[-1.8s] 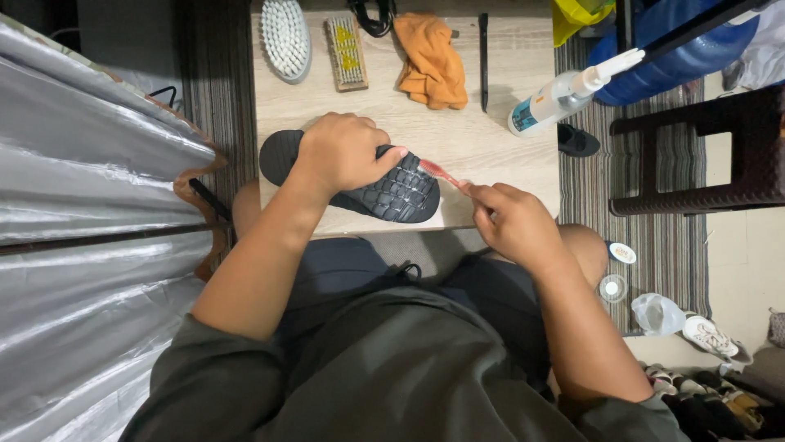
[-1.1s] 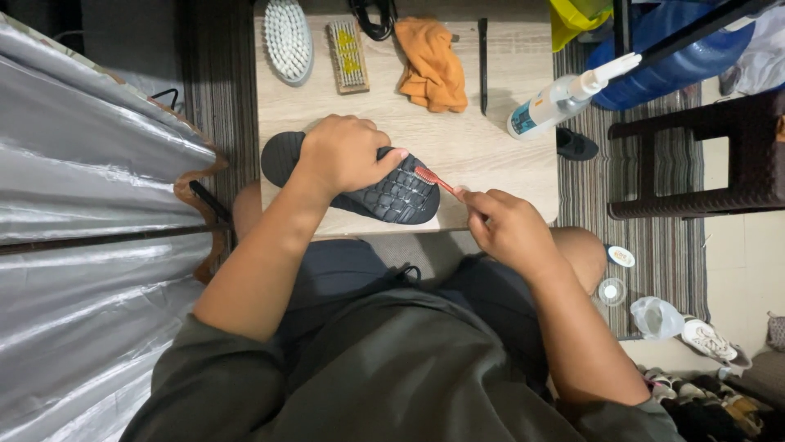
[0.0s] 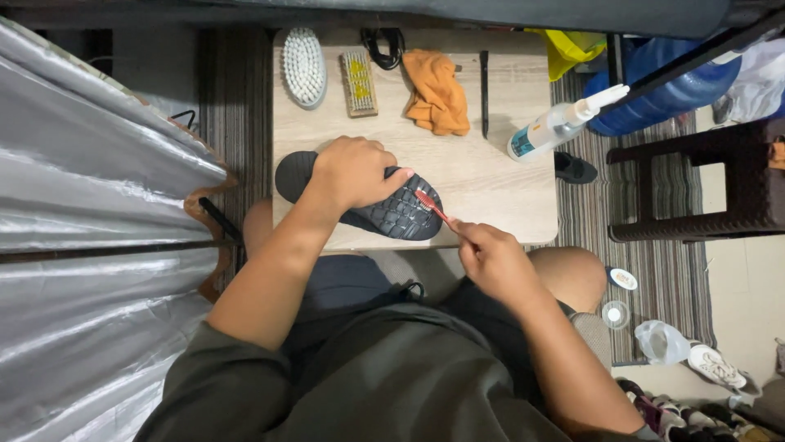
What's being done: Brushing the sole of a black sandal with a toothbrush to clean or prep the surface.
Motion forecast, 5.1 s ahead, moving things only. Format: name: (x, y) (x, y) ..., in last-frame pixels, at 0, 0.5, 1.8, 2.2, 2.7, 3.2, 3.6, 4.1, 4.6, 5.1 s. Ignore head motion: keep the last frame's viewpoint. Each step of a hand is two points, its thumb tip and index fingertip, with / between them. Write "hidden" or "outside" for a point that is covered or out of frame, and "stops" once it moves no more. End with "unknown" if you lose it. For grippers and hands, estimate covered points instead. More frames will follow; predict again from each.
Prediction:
red toothbrush: (450, 222) (427, 242) (447, 210) (442, 248) (438, 234) (428, 201) (428, 197) (424, 196) (430, 215) (451, 230)
left hand: (407, 173)/(390, 173) (405, 174)/(387, 173) (405, 171)/(388, 172) (402, 168)/(383, 172) (394, 153)/(367, 165) stops
right hand: (461, 240)/(450, 227) (434, 263)/(425, 252) (456, 230)/(450, 217) (452, 268)/(445, 257) (437, 255)/(434, 233) (430, 226)/(427, 204) (432, 225)/(427, 205) (430, 223)/(425, 200) (433, 245)/(431, 223) (452, 261)/(452, 238)

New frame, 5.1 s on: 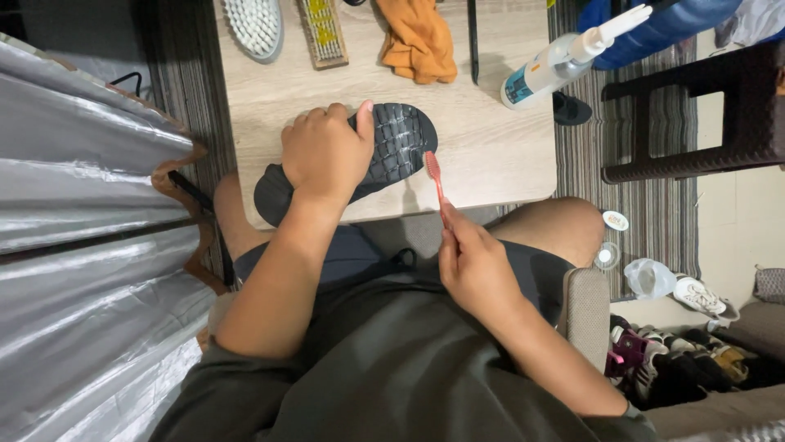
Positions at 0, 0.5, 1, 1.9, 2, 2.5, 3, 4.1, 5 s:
red toothbrush: (442, 198) (415, 164) (410, 151) (409, 139) (405, 143) (414, 178) (406, 148) (412, 152) (415, 179)
right hand: (445, 232)/(443, 207) (419, 193)/(412, 171) (418, 186)/(411, 156) (415, 170)/(408, 145) (410, 176)/(404, 149) (416, 212)/(411, 186) (414, 183)/(407, 152) (420, 188)/(414, 158) (421, 216)/(415, 187)

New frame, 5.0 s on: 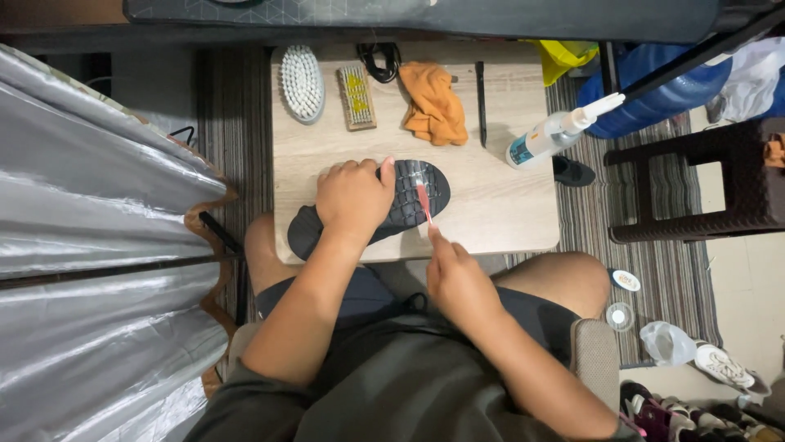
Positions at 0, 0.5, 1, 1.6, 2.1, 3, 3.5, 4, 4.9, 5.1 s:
red toothbrush: (430, 225) (425, 188) (431, 227) (429, 213) (424, 193) (428, 197) (430, 218) (423, 185) (447, 239) (453, 237)
right hand: (435, 258)/(431, 232) (430, 214)/(424, 193) (438, 263)/(435, 235) (433, 246)/(430, 219) (429, 223)/(425, 197) (434, 226)/(428, 202) (434, 253)/(433, 225) (425, 216)/(424, 191) (444, 268)/(445, 239) (457, 265)/(455, 239)

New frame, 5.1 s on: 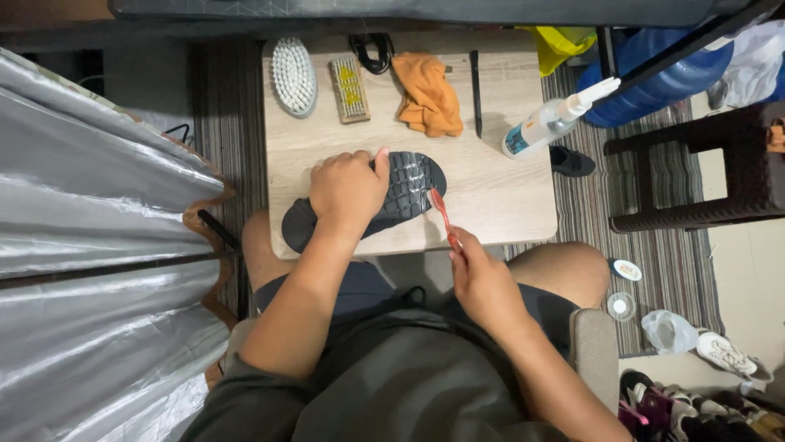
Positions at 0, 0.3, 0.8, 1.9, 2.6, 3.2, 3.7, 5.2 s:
red toothbrush: (449, 228) (450, 230) (432, 241) (425, 207) (417, 198) (417, 214) (415, 187) (433, 227)
right hand: (454, 256)/(452, 230) (452, 254)/(451, 228) (437, 269)/(432, 252) (430, 240)/(430, 220) (417, 236)/(422, 200) (419, 253)/(422, 216) (421, 223)/(418, 190) (437, 259)/(436, 232)

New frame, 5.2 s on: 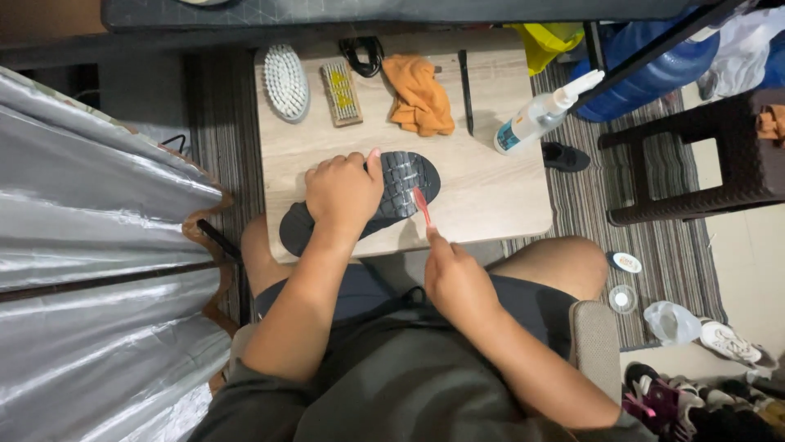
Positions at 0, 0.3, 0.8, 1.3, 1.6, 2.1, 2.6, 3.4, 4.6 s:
red toothbrush: (429, 226) (418, 179) (426, 226) (410, 172) (406, 169) (419, 179) (425, 191) (475, 200) (479, 183)
right hand: (434, 258)/(432, 231) (423, 205)/(419, 180) (433, 265)/(428, 232) (415, 201)/(411, 173) (413, 192)/(409, 171) (423, 204)/(421, 181) (431, 218)/(426, 195) (486, 216)/(476, 203) (489, 197)/(486, 182)

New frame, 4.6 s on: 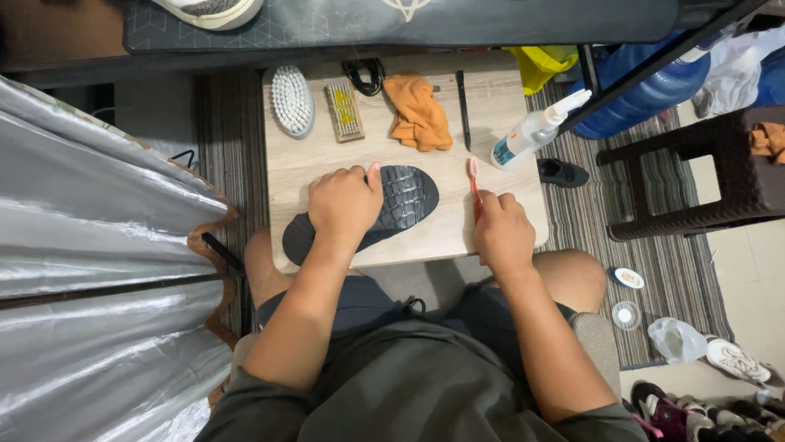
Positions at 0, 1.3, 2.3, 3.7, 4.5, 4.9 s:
thin black stick tool: (464, 109) (464, 109) (461, 100) (473, 227) (455, 231) (454, 227)
left hand: (377, 169)/(361, 183) (376, 169)/(361, 183) (374, 170)/(359, 191) (390, 186)/(373, 191) stops
right hand: (486, 210)/(483, 195) (478, 210)/(479, 202) (471, 109)/(471, 91) (451, 215)/(448, 212) (433, 216)/(433, 217) (434, 210)/(435, 213)

